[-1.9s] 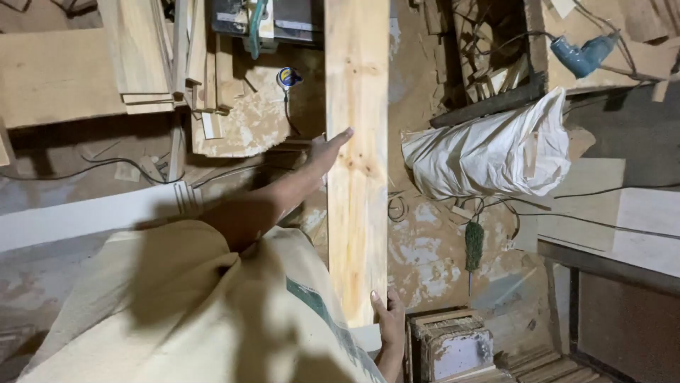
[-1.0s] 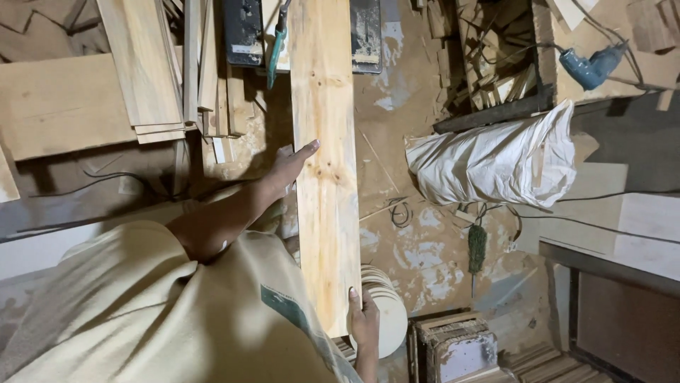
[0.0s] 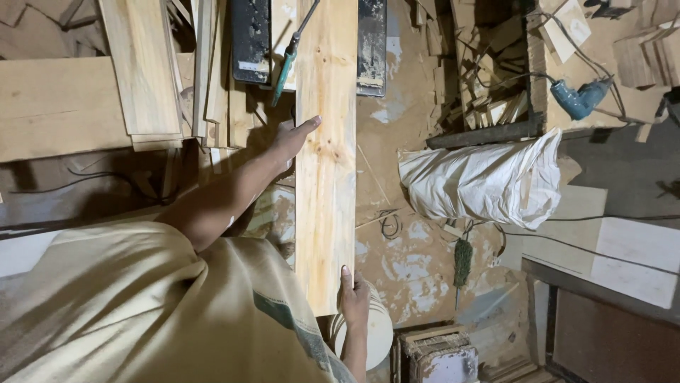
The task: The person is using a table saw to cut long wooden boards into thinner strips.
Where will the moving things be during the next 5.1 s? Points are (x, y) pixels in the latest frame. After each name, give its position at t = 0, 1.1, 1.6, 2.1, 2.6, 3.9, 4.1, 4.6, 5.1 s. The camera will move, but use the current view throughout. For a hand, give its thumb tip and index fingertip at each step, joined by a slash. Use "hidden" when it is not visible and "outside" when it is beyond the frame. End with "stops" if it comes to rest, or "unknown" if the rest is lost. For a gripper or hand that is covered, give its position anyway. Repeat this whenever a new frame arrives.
wide pale wooden board: (325, 154) (325, 129) (325, 120) (327, 114) (326, 115) hidden hidden hidden (320, 108)
left hand: (319, 119)/(307, 124) (317, 84)/(304, 99) (316, 92)/(299, 110) (314, 103)/(301, 120) (319, 145)/(306, 160) unknown
right hand: (346, 268)/(339, 266) (344, 229)/(340, 246) (345, 210)/(340, 224) (346, 189)/(341, 205) (346, 160)/(341, 181) (343, 283)/(350, 280) (332, 285)/(333, 289) (345, 267)/(345, 271) (338, 134)/(337, 140)

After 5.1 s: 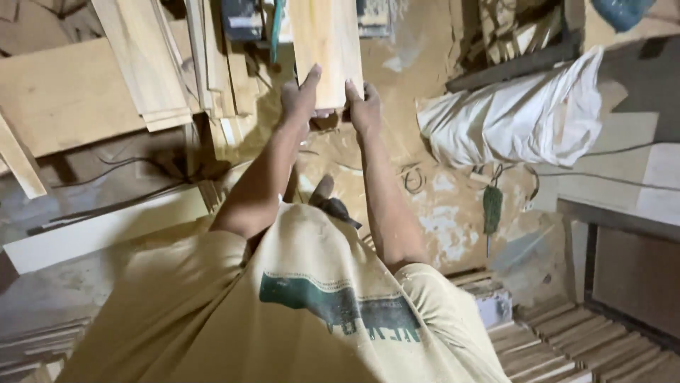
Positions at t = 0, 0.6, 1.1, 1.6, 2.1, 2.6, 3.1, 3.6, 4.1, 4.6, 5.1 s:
wide pale wooden board: (327, 51) (324, 17) outside outside outside outside outside outside outside outside outside
left hand: (320, 63)/(321, 73) (314, 47)/(312, 65) (311, 29)/(308, 54) (322, 72)/(312, 49) (318, 38)/(313, 25) (311, 24)/(311, 6) (308, 12)/outside (319, 38)/(325, 17) outside outside outside
right hand: (350, 78)/(350, 85) (346, 63)/(346, 69) (345, 47)/(345, 64) (345, 32)/(354, 49) (346, 16)/(365, 35) (345, 28)/(357, 27) (347, 9)/(355, 14) outside/(356, 4) outside outside outside

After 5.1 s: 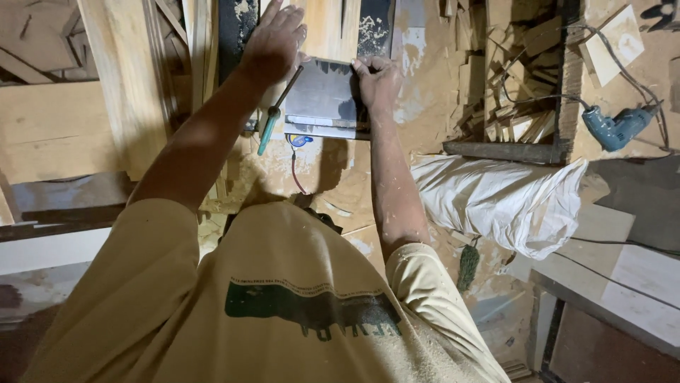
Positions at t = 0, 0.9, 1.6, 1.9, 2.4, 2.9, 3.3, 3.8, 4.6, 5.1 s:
wide pale wooden board: (330, 29) outside outside outside outside (108, 39) (136, 57) (121, 85) stops
thin wooden strip: hidden outside outside outside (357, 57) (131, 142) (28, 158) (85, 133) (176, 305) (176, 305)
left hand: (308, 52)/(306, 28) (301, 5)/outside outside outside (10, 10)/(8, 1) (82, 153)/(96, 145) (112, 167)/(137, 176) (180, 224)/(178, 219) (191, 247)/(186, 243) (277, 295)/(275, 281)
right hand: (353, 61)/(358, 59) (379, 26)/(371, 3) (402, 42)/(413, 29) (432, 113)/(429, 121) (376, 197)/(375, 172) (255, 222)/(250, 200) (165, 197)/(177, 187) (163, 192)/(173, 178) (321, 280)/(329, 278) (270, 371)/(275, 370)

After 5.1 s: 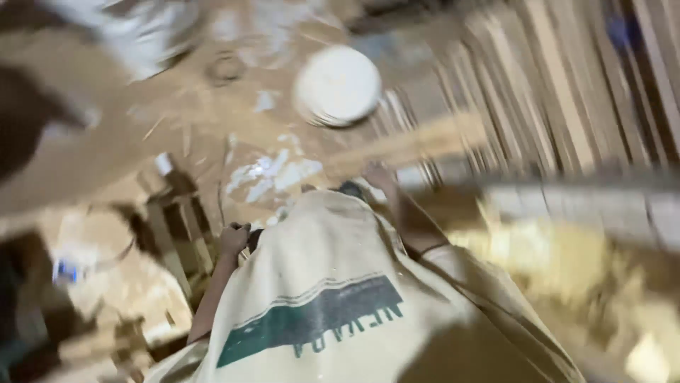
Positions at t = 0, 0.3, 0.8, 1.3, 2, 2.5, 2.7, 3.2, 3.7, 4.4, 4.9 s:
wide pale wooden board: hidden (432, 207) (444, 203) (417, 212) (222, 186) (203, 194) (197, 195) (175, 222) (152, 247) (126, 278) (104, 290)
left hand: (251, 225)/(244, 229) (268, 195)/(259, 202) (288, 191)/(277, 192) (280, 206)/(268, 210) (195, 153)/(201, 169) (163, 198)/(160, 203) (146, 216)/(140, 217) (80, 294)/(103, 268) (90, 310)/(116, 281) (74, 319)/(104, 301) (51, 331)/(84, 309)
right hand: (363, 178)/(364, 171) (428, 205)/(432, 202) (477, 198)/(489, 188) (436, 207)/(438, 205) (326, 214)/(319, 193) (319, 191)/(298, 158) (314, 178)/(289, 142) (304, 171)/(284, 143) (268, 190)/(249, 168) (223, 220)/(212, 205) (202, 233)/(194, 215)

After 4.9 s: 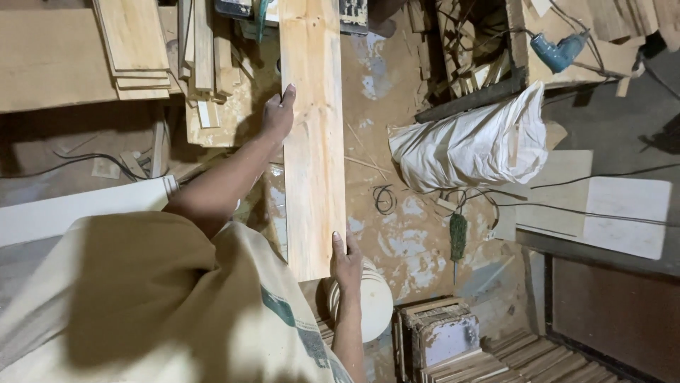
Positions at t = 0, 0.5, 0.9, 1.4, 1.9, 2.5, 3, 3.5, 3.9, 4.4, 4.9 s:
wide pale wooden board: (313, 138) (312, 122) (309, 111) (309, 97) (307, 85) (308, 75) (307, 46) (304, 16) (304, 10) outside outside
left hand: (296, 87)/(294, 102) (296, 109)/(278, 118) (300, 115)/(278, 123) (298, 95)/(278, 104) (300, 74)/(281, 84) (297, 55)/(277, 65) (297, 33)/(277, 47) (300, 56)/(277, 74) (313, 66)/(294, 87) (314, 44)/(297, 63) (306, 23)/(283, 46)
right hand: (336, 234)/(345, 223) (330, 213)/(338, 206) (332, 201)/(341, 193) (329, 181)/(338, 175) (328, 160)/(337, 156) (330, 142)/(339, 136) (331, 119)/(339, 120) (331, 100)/(329, 111) (329, 84)/(334, 89) (331, 67)/(333, 70) (327, 42)/(334, 46)

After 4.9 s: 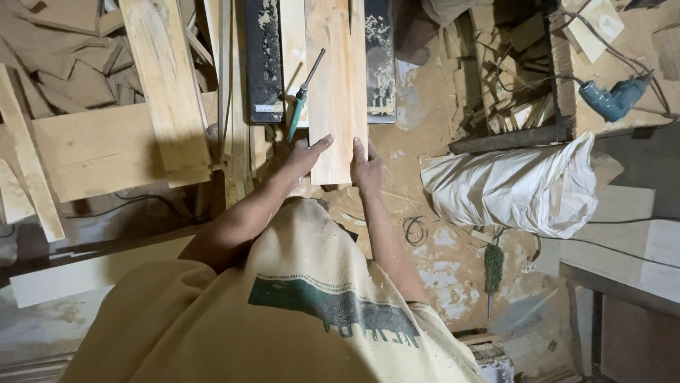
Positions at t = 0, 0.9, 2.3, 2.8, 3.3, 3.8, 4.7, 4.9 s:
wide pale wooden board: (337, 91) (336, 79) (337, 51) (339, 37) (339, 23) (336, 7) outside outside
thin wooden strip: hidden hidden hidden hidden hidden (358, 6) outside outside
left hand: (334, 134)/(312, 141) (331, 130)/(322, 139) (312, 72)/(304, 55) (328, 78)/(324, 45) (325, 37)/(324, 19) (315, 17)/outside outside outside
right hand: (354, 137)/(361, 134) (361, 133)/(370, 133) (363, 91)/(369, 87) (363, 72)/(367, 72) (364, 53)/(367, 50) (363, 31)/(366, 30) (392, 19)/(397, 18) (412, 51)/(422, 52)

